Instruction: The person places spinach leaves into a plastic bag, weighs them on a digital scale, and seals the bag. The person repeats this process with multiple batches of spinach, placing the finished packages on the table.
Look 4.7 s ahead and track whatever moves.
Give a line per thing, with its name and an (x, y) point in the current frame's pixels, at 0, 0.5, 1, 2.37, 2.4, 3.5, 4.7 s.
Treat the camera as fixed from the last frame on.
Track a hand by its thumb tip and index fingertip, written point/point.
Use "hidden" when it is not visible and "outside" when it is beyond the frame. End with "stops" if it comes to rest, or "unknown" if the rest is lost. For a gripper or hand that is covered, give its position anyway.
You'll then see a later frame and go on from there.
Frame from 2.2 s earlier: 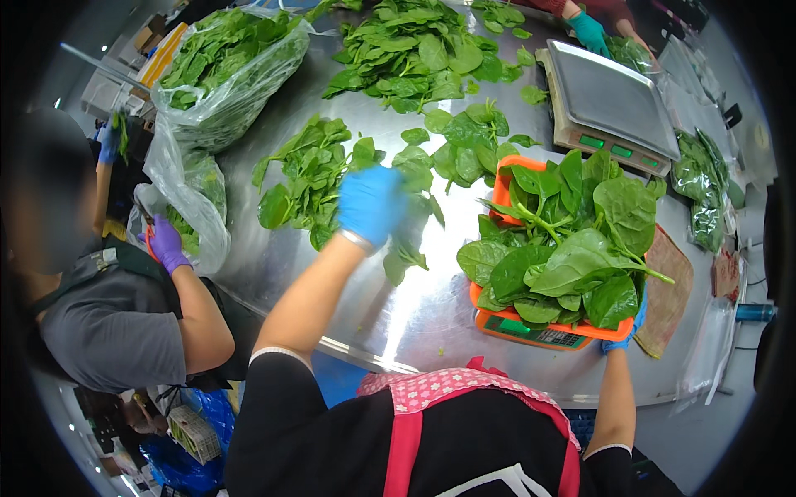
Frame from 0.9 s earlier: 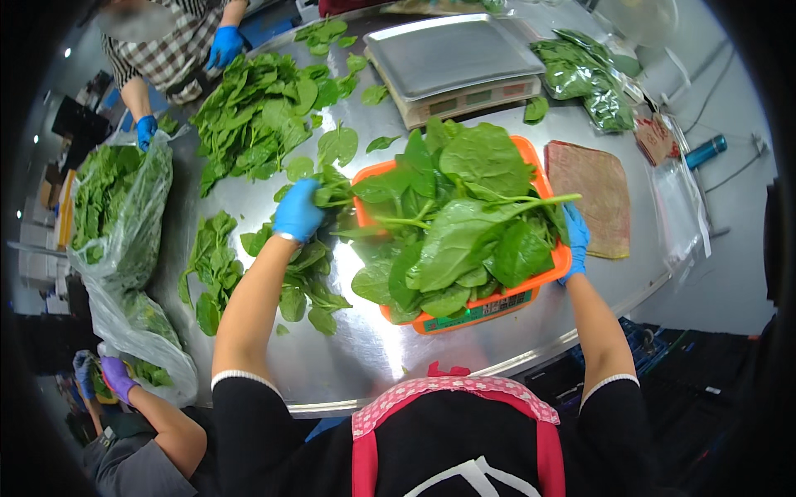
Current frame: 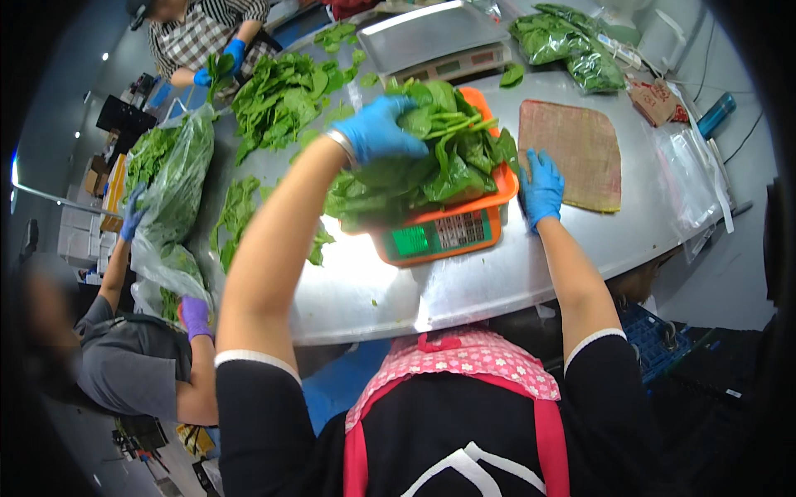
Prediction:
large bunch of spinach: (423, 168) (423, 168) (423, 168) (408, 153) (408, 153) (409, 160) (462, 94)
left hand: (415, 149)/(415, 102) (270, 173)/(270, 163) (305, 260)/(305, 252) (357, 153)/(358, 143) (363, 152)/(363, 141) (363, 155)/(382, 154) (318, 64)/(357, 50)
right hand: (520, 170)/(531, 151) (523, 167)/(532, 148) (528, 172)/(537, 150) (446, 155)/(460, 115) (447, 154)/(461, 117) (425, 122)/(415, 126) (520, 10)/(494, 12)

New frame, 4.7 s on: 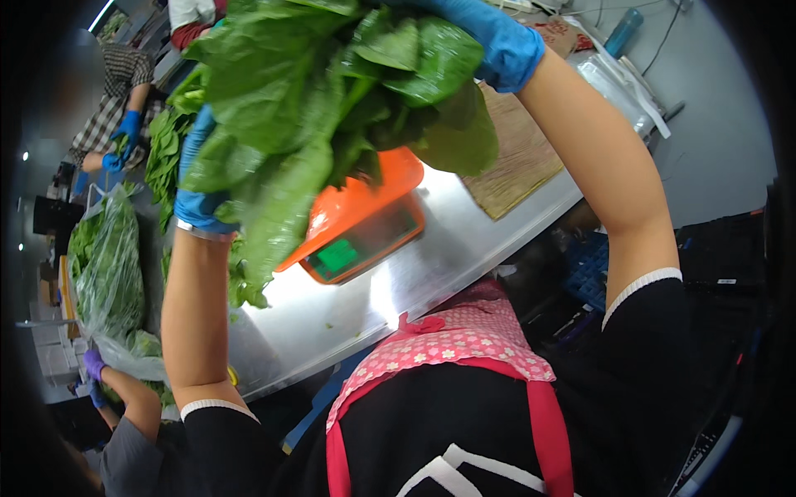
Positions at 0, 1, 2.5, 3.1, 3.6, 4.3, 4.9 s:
large bunch of spinach: (330, 99) (489, 141) (494, 143) (496, 139) (499, 138) (527, 121) (506, 126)
brown and yellow wrapping sheet: (512, 159) (512, 159) (510, 202) (515, 176) (509, 188) (506, 176) (512, 161)
left hand: (188, 120)/(222, 91) (465, 166)/(444, 151) (437, 98)/(431, 94) (459, 104)/(465, 109) (493, 135)/(486, 97) (509, 176)/(496, 109) (492, 168)/(480, 123)
right hand: outside/(336, 4) (520, 119)/(514, 98) (540, 200)/(530, 187) (532, 185)/(526, 180) (530, 167)/(516, 161) (523, 156)/(518, 151) (589, 133)/(591, 127)

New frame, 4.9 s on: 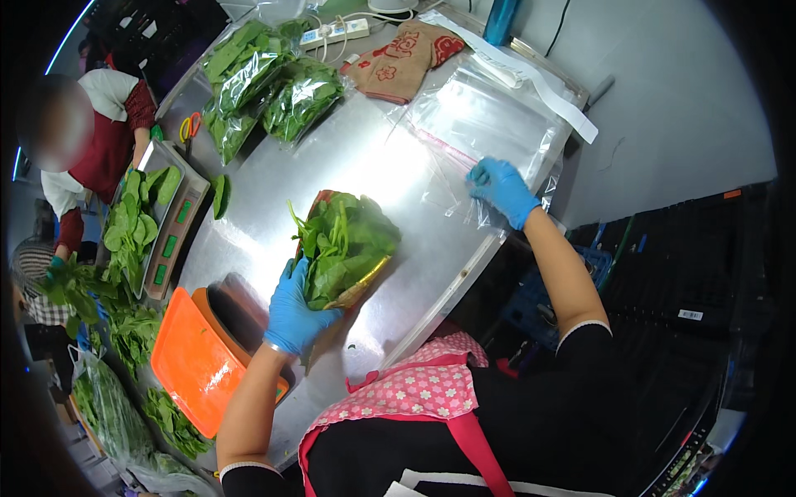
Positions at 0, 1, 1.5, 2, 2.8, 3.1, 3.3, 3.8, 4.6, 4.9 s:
large bunch of spinach: (342, 246) (333, 245) (332, 271) (327, 285) (331, 281) (311, 283) (320, 308) (378, 305) (382, 278) (386, 270)
brown and yellow wrapping sheet: (357, 290) (355, 287) (341, 316) (344, 316) (336, 335) (326, 344) (351, 342) (422, 326) (421, 294) (419, 299)
clear plastic bag: (445, 180) (430, 212) (414, 210) (414, 210) (431, 218) (420, 210) (411, 223) (422, 209) (419, 208) (413, 210)
left hand: (334, 310)/(310, 258) (352, 293)/(305, 239) (345, 319)/(305, 271) (343, 322)/(281, 271) (331, 317)/(308, 282) (309, 332)/(299, 310) (319, 359)/(302, 329) (349, 339)/(358, 316) (350, 329)/(355, 305) (368, 320)/(364, 290)
right hand: (472, 183)/(475, 174) (391, 222)/(389, 189) (390, 201)/(372, 185) (311, 191)/(283, 163) (427, 221)/(425, 213) (435, 222)/(431, 217) (421, 233)/(416, 225) (426, 228)/(416, 222) (430, 206)/(417, 195) (415, 211)/(397, 202)

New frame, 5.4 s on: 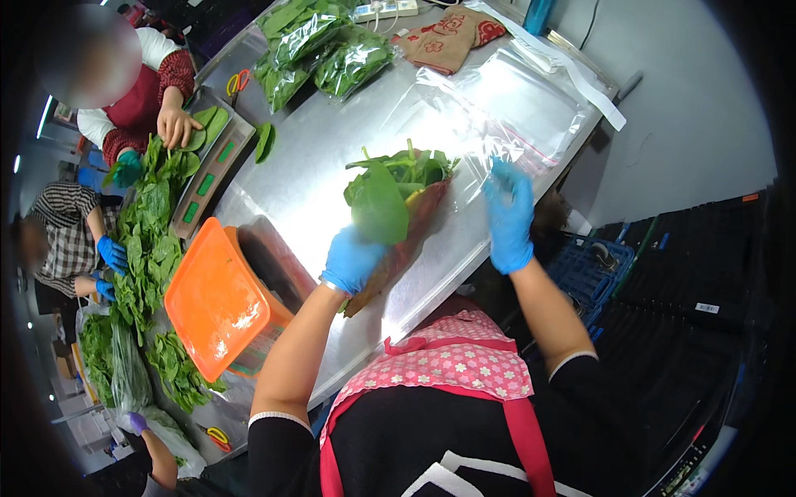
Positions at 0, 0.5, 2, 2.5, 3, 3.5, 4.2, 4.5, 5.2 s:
large bunch of spinach: (392, 195) (389, 207) (380, 254) (368, 259) (410, 258) (408, 246) (400, 232) (399, 224) (400, 209)
brown and yellow wrapping sheet: (413, 230) (413, 243) (407, 281) (395, 293) (444, 293) (436, 278) (380, 290) (390, 294) (431, 241)
clear plastic bag: (460, 137) (471, 152) (443, 169) (445, 178) (458, 178) (458, 173) (440, 174) (440, 167) (436, 158)
left hand: (386, 239)/(379, 224) (372, 261)/(366, 241) (355, 308)/(355, 287) (347, 318)/(348, 299) (366, 297)/(379, 267) (372, 286)/(383, 262) (394, 271)/(393, 246) (390, 269)/(355, 216) (400, 251)/(404, 218)
right hand: (471, 193)/(486, 164) (456, 189)/(454, 190) (426, 211)/(419, 200) (432, 202)/(420, 183) (431, 184)/(415, 161) (430, 184)/(416, 171) (445, 227)/(437, 228) (435, 220)/(418, 213) (446, 207)/(429, 193)

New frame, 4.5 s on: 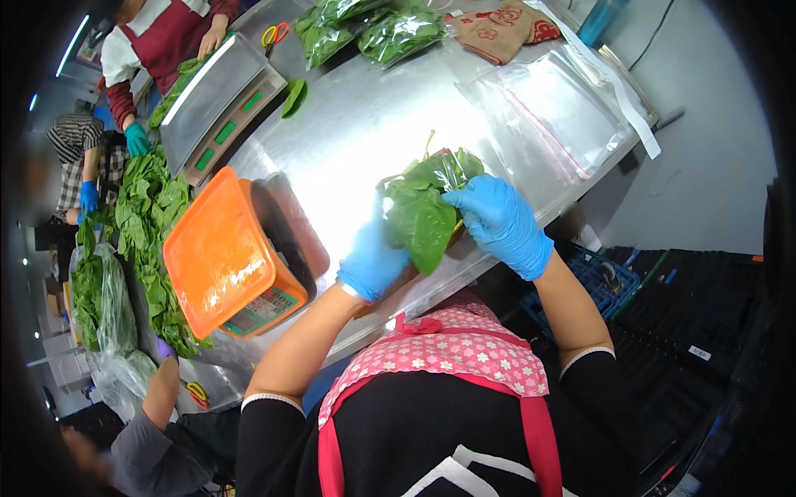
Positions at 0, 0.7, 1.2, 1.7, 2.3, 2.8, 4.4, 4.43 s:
large bunch of spinach: (427, 205) (431, 190) (429, 186) (416, 178) (414, 157) (435, 165) (404, 166) (402, 165)
brown and yellow wrapping sheet: (404, 276) (457, 228) (450, 243) (439, 229) (438, 200) (451, 201) (425, 201) (424, 199)
clear plastic bag: (479, 155) (478, 146) (471, 140) (458, 135) (448, 118) (469, 178) (417, 152) (415, 150)
left hand: (409, 250)/(381, 189) (423, 233)/(434, 200) (438, 236)/(431, 182) (445, 231)/(423, 198) (432, 206)/(418, 175) (425, 222)/(425, 183) (400, 223)/(403, 176) (400, 222)/(402, 177)
right hand: (466, 208)/(451, 198) (481, 197)/(466, 180) (461, 194)/(449, 175) (454, 212)/(444, 185) (472, 165)/(488, 131) (452, 260)/(446, 249) (436, 204)/(465, 163) (437, 199)/(467, 158)

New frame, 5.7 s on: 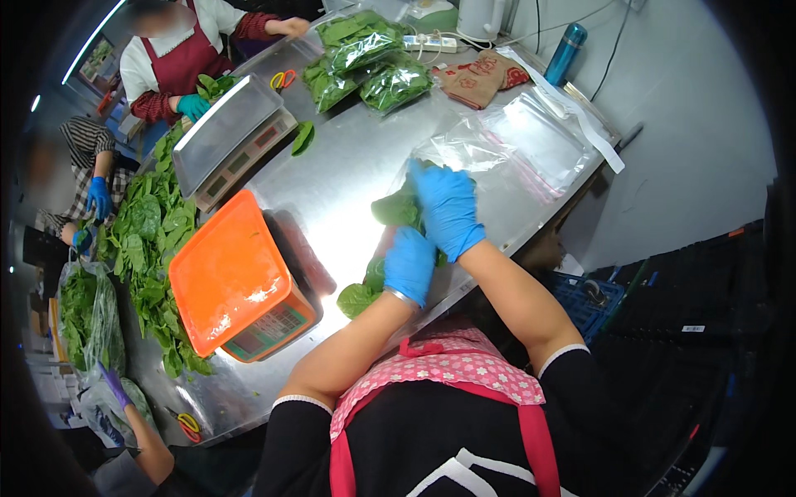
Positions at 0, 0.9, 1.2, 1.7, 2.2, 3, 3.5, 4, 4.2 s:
large bunch of spinach: (400, 209) (417, 194) (437, 185) (426, 180) (411, 168) (467, 169) (455, 172) (408, 169) (407, 171)
brown and yellow wrapping sheet: (386, 242) (421, 262) (402, 216) (449, 210) (449, 183) (493, 194) (479, 197) (434, 191) (432, 194)
clear plastic bag: (454, 159) (424, 190) (449, 164) (431, 167) (409, 162) (467, 172) (452, 180) (410, 197) (410, 194)
left hand: (416, 251)/(414, 236) (405, 235)/(412, 195) (433, 244)/(427, 224) (423, 240)/(426, 214) (430, 215)/(433, 187) (448, 211)/(458, 187) (437, 245)/(440, 219) (422, 211)/(420, 181) (415, 208)/(415, 184)
right hand: (421, 200)/(407, 168) (431, 271)/(454, 237) (437, 216)/(448, 166) (376, 262)/(349, 239) (420, 255)/(427, 228) (429, 229)/(428, 196) (383, 268)/(368, 265) (408, 273)/(418, 214) (421, 276)/(414, 241)

